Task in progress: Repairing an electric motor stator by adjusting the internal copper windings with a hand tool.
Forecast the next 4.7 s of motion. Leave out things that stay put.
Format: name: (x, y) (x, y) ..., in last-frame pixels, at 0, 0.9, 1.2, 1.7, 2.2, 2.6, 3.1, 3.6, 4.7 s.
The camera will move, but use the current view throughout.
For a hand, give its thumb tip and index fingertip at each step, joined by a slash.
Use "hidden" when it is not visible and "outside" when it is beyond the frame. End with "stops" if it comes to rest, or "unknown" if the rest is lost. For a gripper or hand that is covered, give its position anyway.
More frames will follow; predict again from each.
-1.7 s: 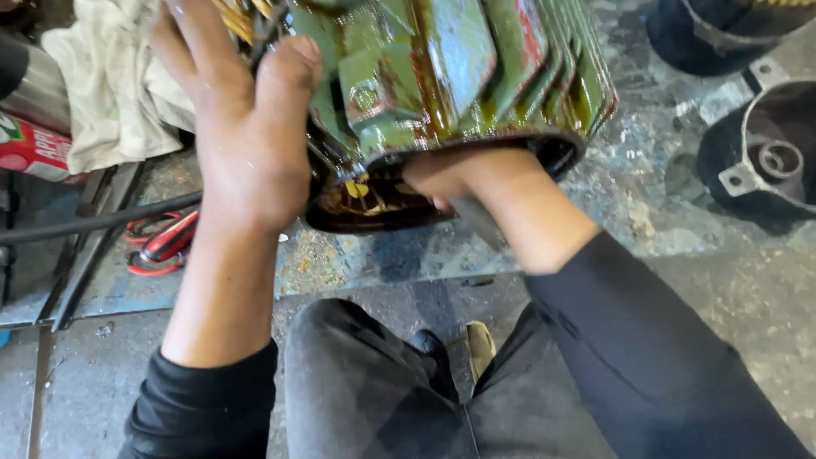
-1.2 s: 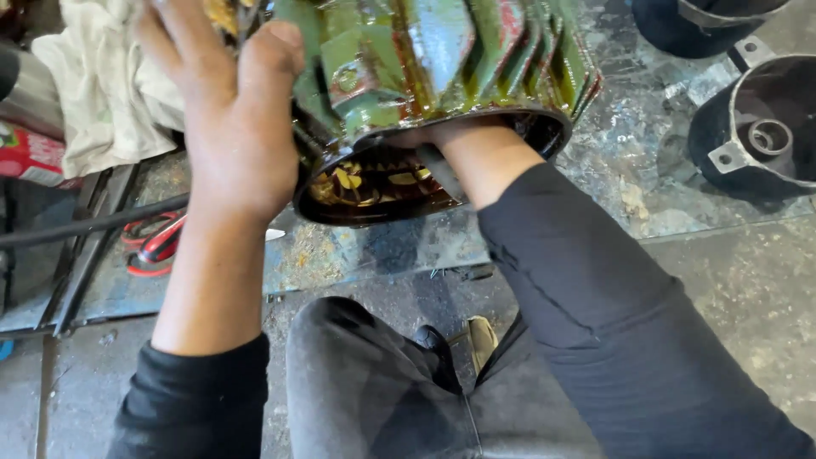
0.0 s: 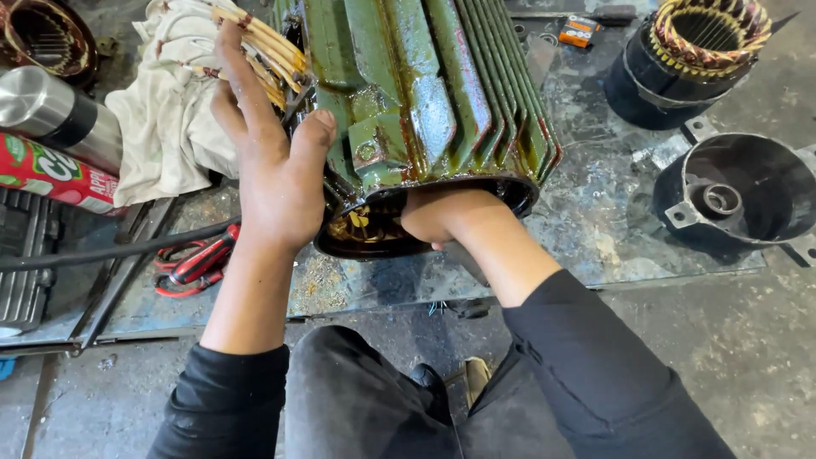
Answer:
scraper tool with yellow and black handle: (459, 255) (440, 247) (447, 242) (441, 235) (449, 250) (452, 239) (455, 238) (461, 266) (484, 348)
left hand: (315, 131)/(224, 35) (316, 134)/(238, 46) (322, 135)/(232, 45) (327, 138)/(239, 49) (326, 139)/(233, 52) (328, 128)/(244, 55) (325, 129)/(227, 51) (323, 136)/(227, 47) (335, 135)/(230, 41)
right hand: (398, 214)/(414, 210) (402, 218)/(416, 204) (403, 215)/(417, 205) (409, 210)/(423, 219) (402, 219)/(415, 211) (407, 209)/(422, 215) (402, 204)/(424, 225) (415, 235)/(412, 226) (416, 285)/(395, 224)

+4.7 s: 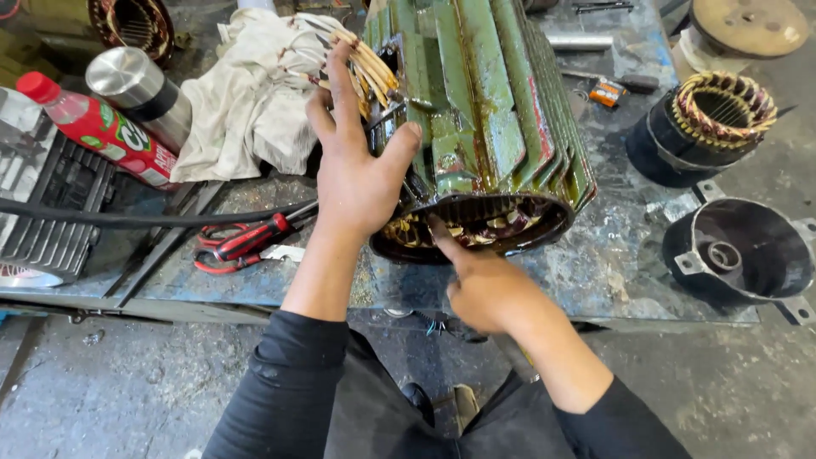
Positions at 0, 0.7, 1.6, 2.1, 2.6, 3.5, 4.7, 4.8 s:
scraper tool with yellow and black handle: (502, 342) (497, 336) (489, 337) (487, 290) (489, 284) (478, 285) (451, 240) (449, 236)
right hand: (449, 277)/(433, 222) (452, 280)/(433, 219) (442, 280)/(435, 220) (465, 290)/(454, 238) (470, 289)/(444, 233) (456, 292)/(438, 230) (446, 247)/(459, 271) (445, 247)/(457, 275)

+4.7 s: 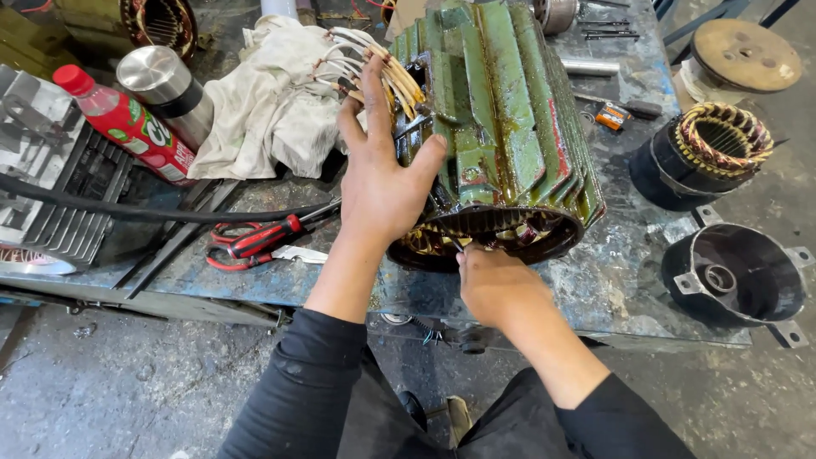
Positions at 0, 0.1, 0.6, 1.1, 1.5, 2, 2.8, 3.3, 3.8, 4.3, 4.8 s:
left hand: (438, 143)/(375, 58) (440, 141)/(373, 56) (437, 141)/(373, 55) (437, 142)/(371, 57) (438, 142)/(372, 59) (434, 146)/(375, 69) (408, 137)/(368, 70) (416, 140)/(366, 55) (422, 140)/(368, 57) stops
right hand: (457, 256)/(467, 281) (456, 256)/(465, 284) (457, 266)/(466, 269) (455, 268)/(465, 267) (452, 265)/(462, 268) (463, 250)/(459, 271) (465, 237)/(457, 242) (467, 243)/(456, 260) (452, 264)/(457, 266) (486, 279)/(459, 275) (455, 255)/(460, 284)

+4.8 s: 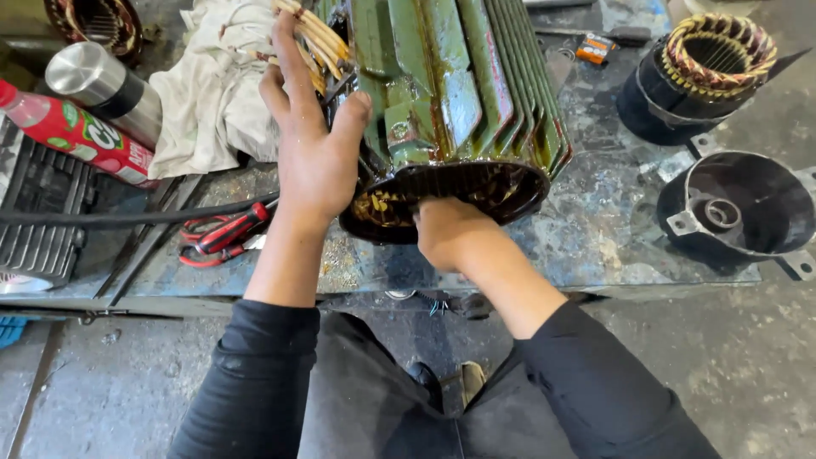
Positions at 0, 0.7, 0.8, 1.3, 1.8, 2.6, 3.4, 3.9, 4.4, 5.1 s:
right hand: (421, 227)/(430, 257) (414, 226)/(426, 250) (412, 233)/(423, 258) (414, 223)/(423, 246) (433, 235)/(426, 245) (444, 232)/(428, 235) (419, 221)/(422, 235) (423, 220)/(421, 229) (410, 232)/(424, 263) (418, 235)/(431, 257)

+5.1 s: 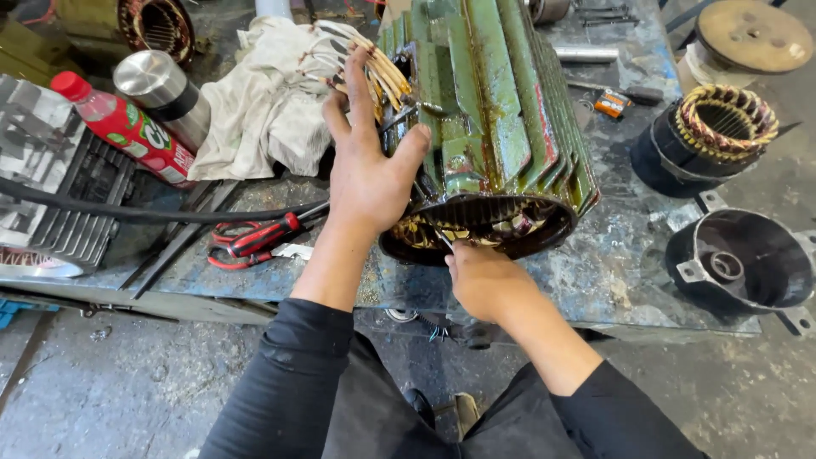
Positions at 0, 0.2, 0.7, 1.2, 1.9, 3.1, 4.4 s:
left hand: (421, 130)/(356, 46) (423, 129)/(359, 45) (423, 131)/(360, 48) (423, 130)/(355, 48) (423, 126)/(356, 45) (419, 131)/(359, 45) (402, 135)/(361, 51)
right hand: (446, 252)/(455, 275) (452, 251)/(458, 256) (450, 253)/(462, 272) (443, 249)/(457, 276) (442, 253)/(454, 274) (449, 251)/(456, 239) (473, 250)/(456, 251)

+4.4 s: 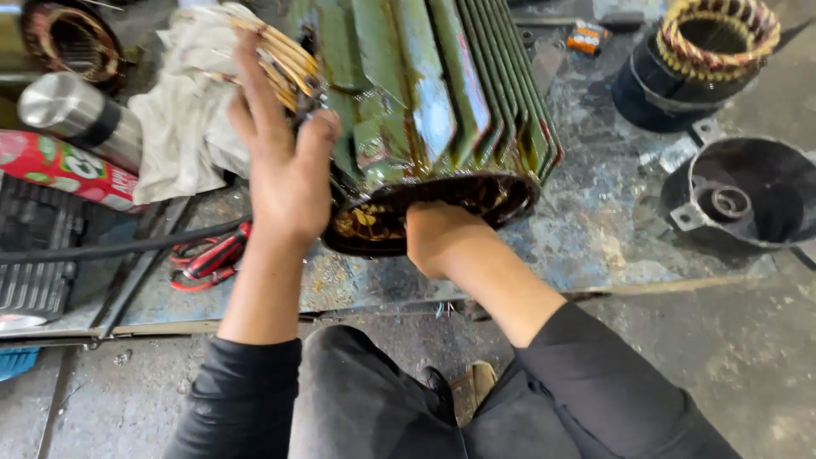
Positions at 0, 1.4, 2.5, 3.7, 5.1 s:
scraper tool with yellow and black handle: hidden hidden hidden (455, 329) (422, 284)
left hand: (323, 128)/(242, 38) (323, 120)/(243, 49) (324, 128)/(247, 34) (300, 164)/(282, 117) (441, 332)/(413, 289)
right hand: (436, 240)/(421, 242) (422, 229)/(406, 208) (422, 207)/(409, 195) (440, 351)/(439, 334) (453, 259)/(475, 283)

